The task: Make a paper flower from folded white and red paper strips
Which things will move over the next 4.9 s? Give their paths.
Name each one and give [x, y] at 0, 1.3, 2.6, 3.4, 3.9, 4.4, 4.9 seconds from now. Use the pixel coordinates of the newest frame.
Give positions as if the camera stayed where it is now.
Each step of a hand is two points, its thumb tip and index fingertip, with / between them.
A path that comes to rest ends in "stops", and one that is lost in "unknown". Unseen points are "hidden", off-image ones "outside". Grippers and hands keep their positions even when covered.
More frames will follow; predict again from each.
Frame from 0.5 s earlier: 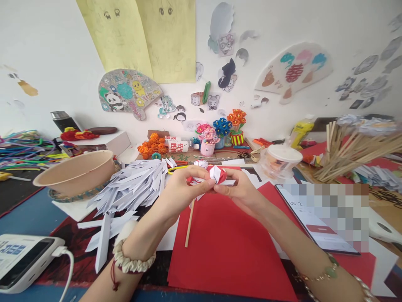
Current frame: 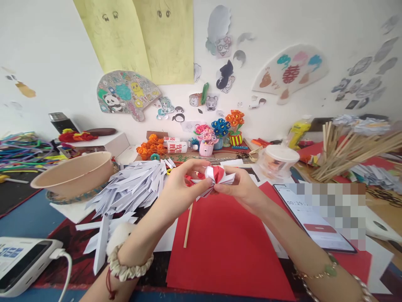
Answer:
left hand: [214, 178]/[212, 165] [209, 176]/[211, 169] [200, 180]/[200, 185] [199, 176]/[202, 182] [199, 178]/[203, 184] [210, 174]/[209, 176] [210, 171]/[215, 173]
right hand: [213, 188]/[211, 180] [227, 178]/[214, 177] [210, 182]/[206, 186] [211, 179]/[206, 182] [210, 180]/[203, 181] [214, 174]/[209, 169] [215, 176]/[209, 173]

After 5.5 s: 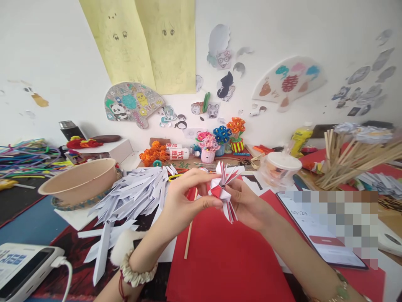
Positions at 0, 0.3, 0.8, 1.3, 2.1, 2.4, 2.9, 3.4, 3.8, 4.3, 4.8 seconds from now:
red and white folded paper strip bundle: [222, 188] [221, 188] [212, 179] [214, 182] [215, 177] [214, 177] [214, 176] [214, 177] [212, 179] [212, 178] [217, 181]
left hand: [227, 202]/[224, 178] [225, 195]/[220, 181] [214, 183]/[209, 173] [213, 181]/[205, 182] [208, 180]/[207, 182] [207, 183]/[207, 180] [209, 179]/[208, 184] [212, 186]/[210, 184] [214, 186]/[208, 185] [212, 183]/[209, 187] [214, 184]/[214, 191]
right hand: [223, 189]/[217, 193] [226, 188]/[213, 185] [219, 187]/[211, 169] [219, 191]/[209, 180] [215, 185]/[209, 186] [215, 185]/[206, 184] [217, 184]/[210, 186] [219, 183]/[216, 189] [218, 185]/[212, 191] [216, 190]/[211, 182] [214, 188]/[214, 186]

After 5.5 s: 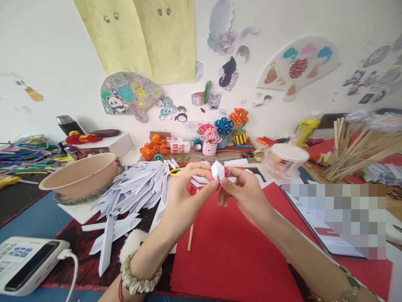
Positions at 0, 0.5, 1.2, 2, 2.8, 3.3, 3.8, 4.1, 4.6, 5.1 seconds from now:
red and white folded paper strip bundle: [217, 174] [214, 173] [215, 169] [225, 184] [222, 183] [220, 186] [222, 185] [221, 187] [221, 186] [220, 178]
left hand: [218, 180]/[217, 183] [219, 180]/[214, 182] [215, 173]/[217, 180] [220, 181]/[216, 187] [213, 184]/[212, 190] [218, 186]/[215, 195] [221, 183]/[221, 188] [222, 185]/[223, 195] [222, 186]/[218, 192] [213, 175]/[217, 187]
right hand: [219, 178]/[216, 181] [220, 173]/[216, 187] [219, 174]/[214, 177] [220, 177]/[216, 182] [216, 183]/[210, 176] [216, 183]/[207, 173] [218, 180]/[210, 174] [217, 184]/[214, 185] [216, 185]/[210, 182] [226, 172]/[216, 175]

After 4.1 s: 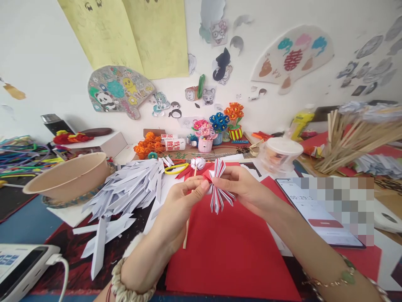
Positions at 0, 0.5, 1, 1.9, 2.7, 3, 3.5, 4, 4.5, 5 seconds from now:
red and white folded paper strip bundle: [215, 184] [214, 183] [213, 175] [209, 180] [211, 174] [209, 174] [210, 173] [212, 172] [214, 172] [210, 178]
left hand: [215, 182]/[217, 192] [215, 182]/[212, 189] [205, 172]/[210, 184] [210, 174]/[207, 182] [210, 178]/[206, 177] [207, 176]/[202, 174] [206, 177]/[205, 171] [206, 175]/[203, 173] [208, 175]/[202, 175] [207, 178]/[204, 178]
right hand: [210, 181]/[208, 182] [209, 182]/[204, 179] [219, 169]/[209, 172] [211, 186]/[208, 186] [210, 183]/[210, 179] [208, 183]/[208, 179] [208, 188]/[210, 168] [210, 185]/[222, 156] [211, 188]/[223, 159] [208, 186]/[212, 160]

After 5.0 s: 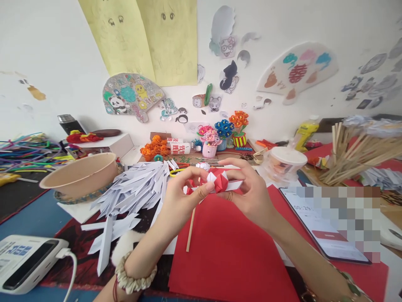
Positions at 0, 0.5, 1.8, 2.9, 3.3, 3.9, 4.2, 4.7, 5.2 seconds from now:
red and white folded paper strip bundle: [217, 182] [218, 185] [211, 182] [210, 180] [213, 184] [215, 184] [215, 183] [229, 179] [219, 176]
left hand: [214, 182]/[210, 183] [218, 188]/[213, 187] [213, 182]/[212, 188] [214, 180]/[212, 186] [214, 182]/[213, 185] [217, 188]/[212, 194] [216, 185]/[212, 191] [222, 201]/[221, 193] [216, 201]/[216, 201]
right hand: [215, 190]/[219, 165] [216, 188]/[217, 165] [223, 180]/[212, 164] [218, 184]/[215, 159] [219, 188]/[211, 177] [218, 197]/[210, 174] [218, 196]/[212, 161] [229, 186]/[224, 149] [228, 180]/[214, 171]

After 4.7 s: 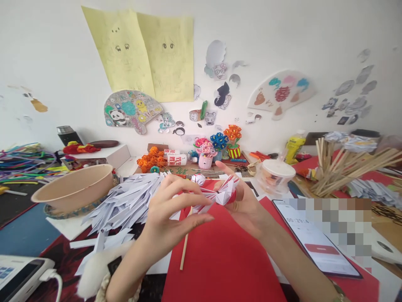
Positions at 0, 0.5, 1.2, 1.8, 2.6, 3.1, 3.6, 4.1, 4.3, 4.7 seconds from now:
red and white folded paper strip bundle: [222, 193] [213, 189] [215, 188] [219, 192] [216, 188] [226, 180] [233, 173] [236, 182] [234, 186] [229, 191]
red and white paper rose on a stick: [199, 180] [199, 180] [199, 180] [199, 180] [199, 180] [199, 180] [200, 171] [203, 185] [207, 194] [210, 196]
left hand: [215, 215]/[214, 207] [210, 215]/[210, 215] [207, 211]/[215, 206] [213, 220]/[219, 218] [210, 212]/[216, 209] [208, 201]/[209, 200] [195, 185]/[194, 196] [191, 184]/[194, 199] [196, 187]/[200, 199] [202, 190]/[206, 198]
right hand: [222, 200]/[218, 163] [221, 194]/[209, 185] [219, 196]/[210, 185] [219, 201]/[213, 187] [217, 195]/[211, 186] [226, 185]/[223, 178] [233, 179]/[235, 171] [237, 187]/[232, 177] [235, 192]/[231, 180] [231, 197]/[218, 164]

